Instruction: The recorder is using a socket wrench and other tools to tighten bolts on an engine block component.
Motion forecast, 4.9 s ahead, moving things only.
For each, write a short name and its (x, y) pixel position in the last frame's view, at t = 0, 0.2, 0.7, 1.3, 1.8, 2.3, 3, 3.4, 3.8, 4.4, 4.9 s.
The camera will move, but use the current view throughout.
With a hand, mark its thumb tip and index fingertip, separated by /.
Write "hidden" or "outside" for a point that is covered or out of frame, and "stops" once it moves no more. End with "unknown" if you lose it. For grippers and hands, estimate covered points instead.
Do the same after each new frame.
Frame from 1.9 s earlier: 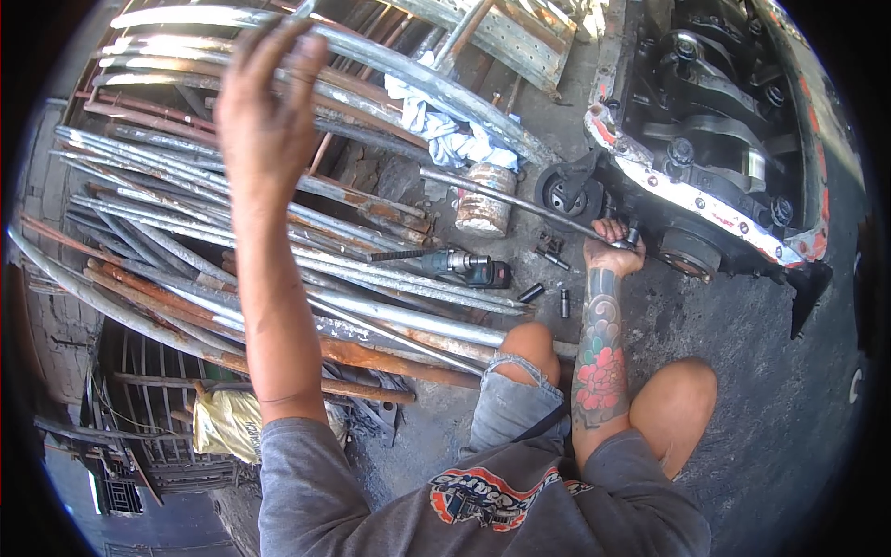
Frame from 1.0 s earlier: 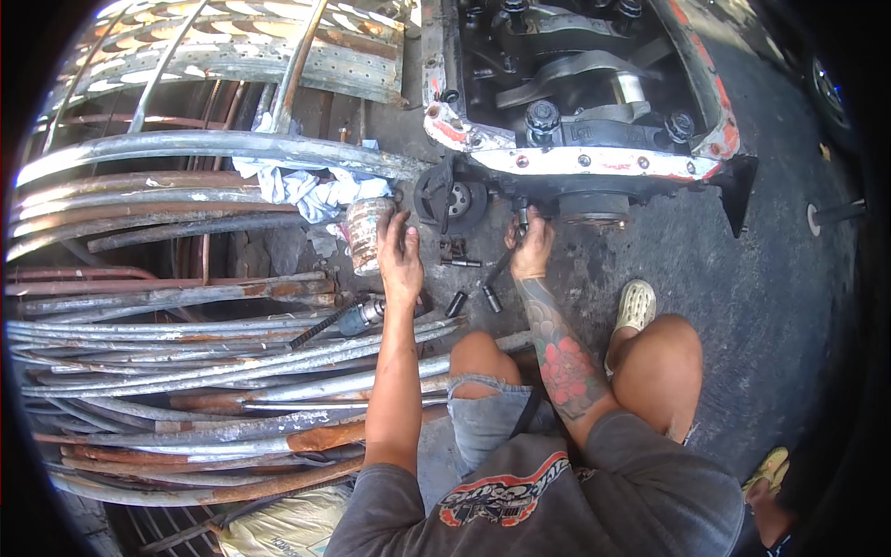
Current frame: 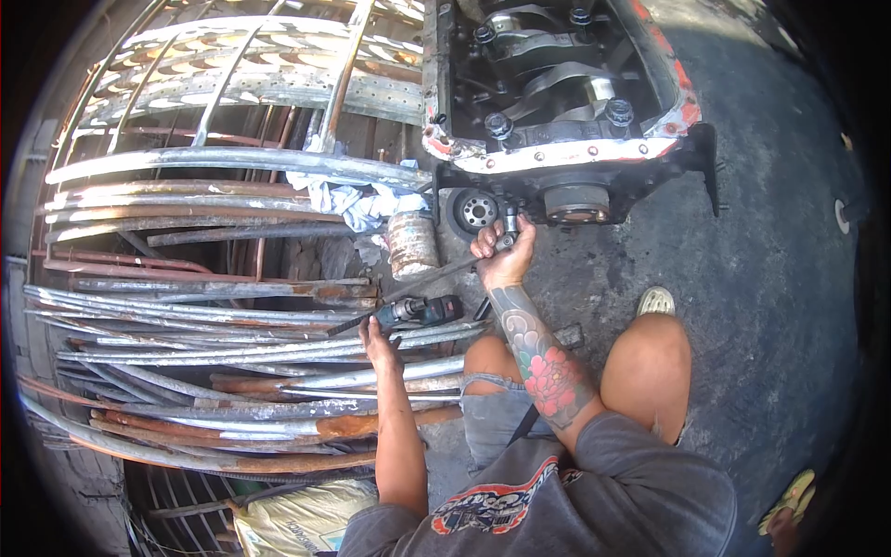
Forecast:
long steel socket wrench (breaker bar): (425, 283) (423, 274) (390, 265) (415, 263) (406, 263) (399, 239) (387, 232) (416, 245) (529, 238) (518, 229) (452, 264)
left hand: (370, 320)/(364, 318) (355, 306)/(367, 301) (263, 302)/(275, 287) (309, 287)/(317, 281) (292, 293)/(302, 285) (299, 245)/(307, 240) (286, 214)/(281, 210) (377, 228)/(360, 213) (392, 213)/(387, 203) (396, 285)/(395, 270) (399, 298)/(413, 293)
right hand: (522, 216)/(500, 235) (515, 214)/(494, 234) (513, 205)/(500, 223) (515, 211)/(498, 225) (504, 209)/(491, 219) (510, 207)/(493, 214) (516, 205)/(497, 212) (519, 208)/(496, 218) (500, 205)/(507, 220) (498, 214)/(507, 231) (542, 217)/(512, 238)

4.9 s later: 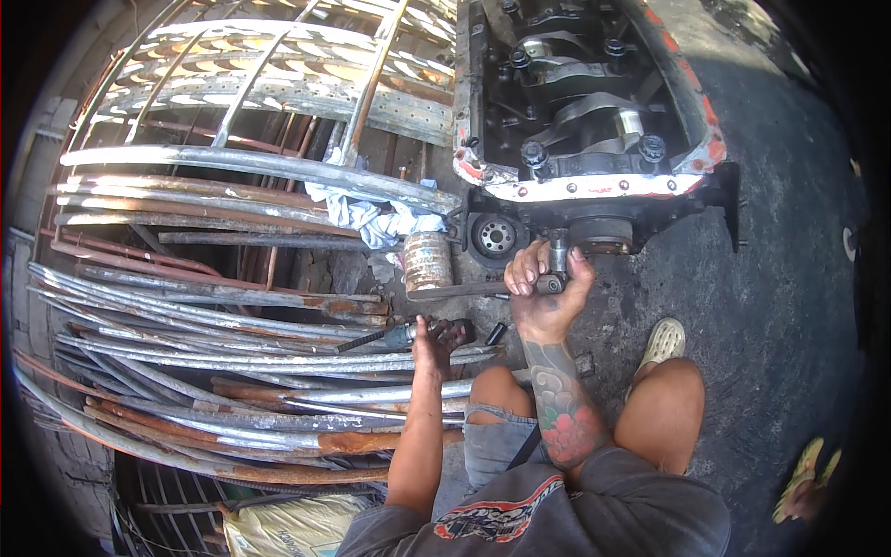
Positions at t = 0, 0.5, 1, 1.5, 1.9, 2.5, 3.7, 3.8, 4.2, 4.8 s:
long steel socket wrench (breaker bar): (480, 291) (412, 296) (374, 292) (369, 315) (341, 253) (332, 242) (410, 142) (334, 179) (416, 128) (442, 169)
left hand: (416, 319)/(429, 314) (297, 329)/(306, 309) (156, 355)/(184, 343) (108, 479)/(137, 407) (134, 232)/(175, 215) (86, 217)/(146, 179) (318, 106)/(378, 146) (307, 117)/(367, 150) (351, 75)/(415, 90) (484, 290)/(443, 255)
right hand: (572, 249)/(541, 269) (527, 225)/(507, 246) (522, 223)/(500, 237) (519, 221)/(496, 235) (527, 218)/(503, 229) (527, 219)/(504, 232) (546, 224)/(525, 231) (554, 235)/(534, 248) (464, 215)/(465, 179) (425, 170)/(433, 155)

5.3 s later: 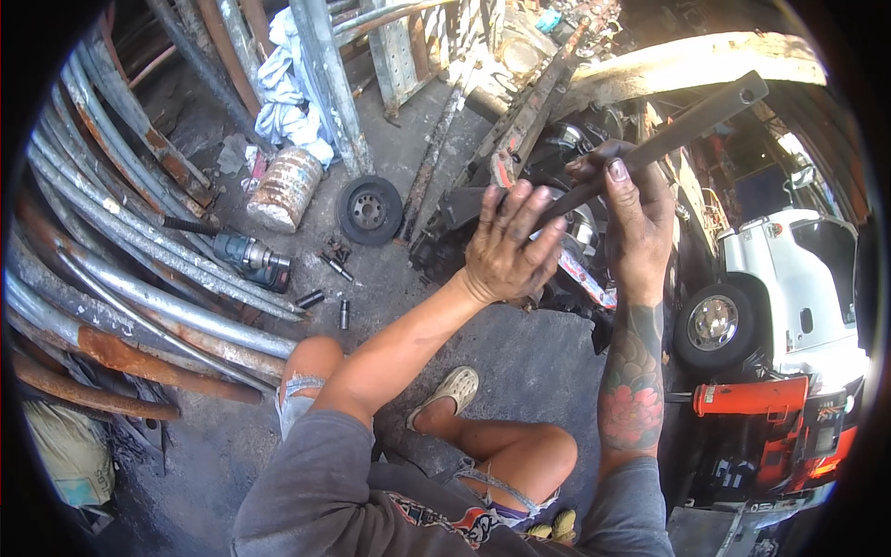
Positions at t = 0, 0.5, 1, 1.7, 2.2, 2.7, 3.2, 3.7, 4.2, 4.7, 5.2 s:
long steel socket wrench (breaker bar): (592, 188) (545, 122) (550, 99) (384, 274) (360, 275) (287, 217) (320, 240) (303, 249) (323, 268) (420, 392) (535, 480)
left hand: (554, 250)/(566, 225) (518, 225)/(446, 160) (525, 230)/(456, 169) (399, 280)/(405, 273) (379, 293)/(383, 292) (317, 253)/(309, 259) (315, 278)/(311, 276) (298, 276)/(300, 281) (315, 280)/(311, 296) (346, 422)/(334, 411) (511, 373)/(524, 375)
right hand: (615, 166)/(597, 151) outside unknown

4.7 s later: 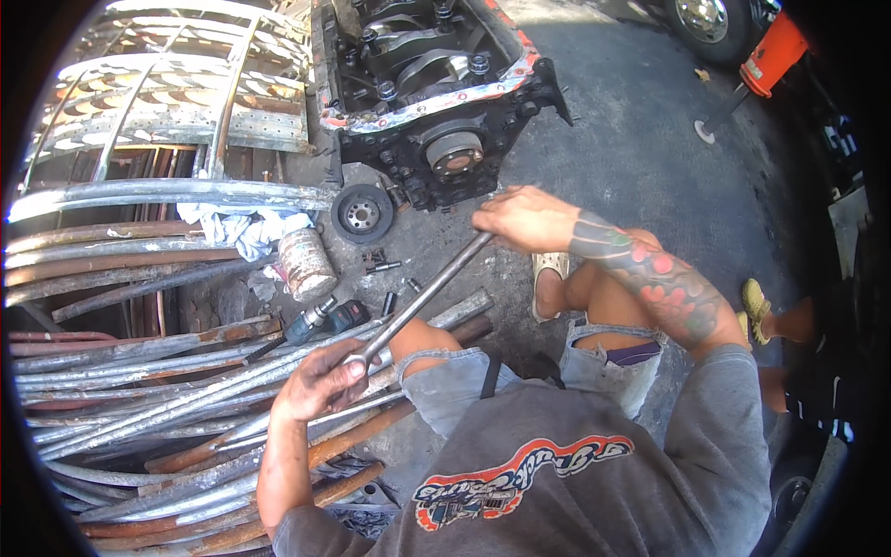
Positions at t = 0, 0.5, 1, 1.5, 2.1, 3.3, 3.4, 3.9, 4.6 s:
long steel socket wrench (breaker bar): (425, 297) (588, 288) (583, 230) (578, 205) (573, 200) (581, 233) (576, 219) (585, 224) (589, 218)
left hand: (365, 362)/(378, 361) (465, 219)/(491, 208) (504, 121)/(532, 120) (509, 113)/(531, 116) (533, 104)/(548, 121) (518, 127)/(549, 131) (518, 125)/(552, 128) (519, 116)/(555, 122) (525, 115)/(551, 118)
right hand: (500, 244)/(490, 228) (674, 373)/(668, 355) (639, 320)/(615, 297) (636, 294)/(600, 285) (596, 283)/(600, 282) (621, 325)/(585, 313) (610, 323)/(601, 300) (626, 318)/(600, 321) (620, 317)/(612, 314)

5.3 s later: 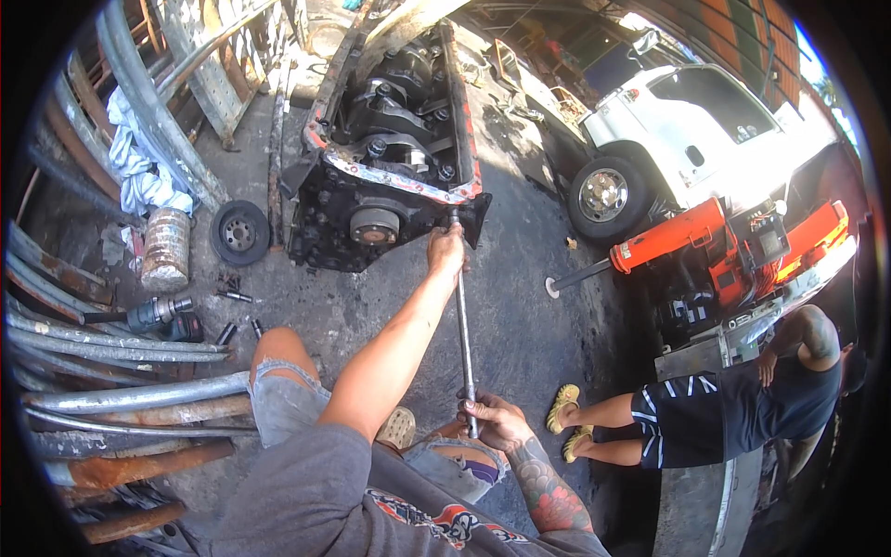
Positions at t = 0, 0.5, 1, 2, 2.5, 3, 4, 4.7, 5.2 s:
long steel socket wrench (breaker bar): (464, 323) (463, 325) (463, 329) (313, 298) (188, 335) (186, 340) hidden hidden hidden
small dark bolt: hidden hidden hidden (453, 228) (449, 213) (447, 209) (435, 207) stops
left hand: (451, 221)/(456, 235) (449, 217)/(459, 229) (449, 212)/(463, 230) (266, 248)/(297, 261) (125, 299)/(158, 300) (112, 304)/(144, 302) unknown
right hand: (470, 404)/(458, 400) (471, 400)/(464, 396) (470, 396)/(463, 393) (455, 231)/(439, 242) (452, 210)/(437, 218) (445, 207)/(437, 213) (438, 204)/(425, 208) (437, 204)/(420, 210) (438, 211)/(428, 219)

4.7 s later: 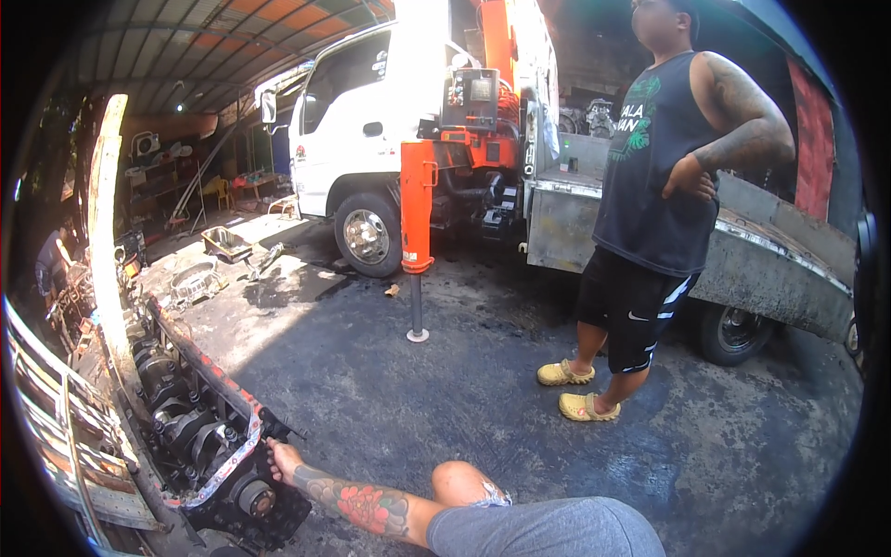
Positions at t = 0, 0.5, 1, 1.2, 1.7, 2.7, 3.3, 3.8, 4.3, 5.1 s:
long steel socket wrench (breaker bar): hidden hidden hidden hidden hidden (342, 524) (358, 503) (359, 498) (359, 495) (363, 507)
small dark bolt: (267, 441) (268, 441) (329, 471) (364, 491) (355, 528) hidden hidden hidden hidden hidden
right hand: (266, 437)/(265, 451) (271, 440)/(275, 449) (331, 468)/(341, 467) (361, 498)/(370, 495) (356, 532)/(363, 523) outside/(405, 551) (418, 522)/(404, 519) (423, 527)/(416, 510) (421, 532)/(415, 524) (428, 525)/(409, 534)

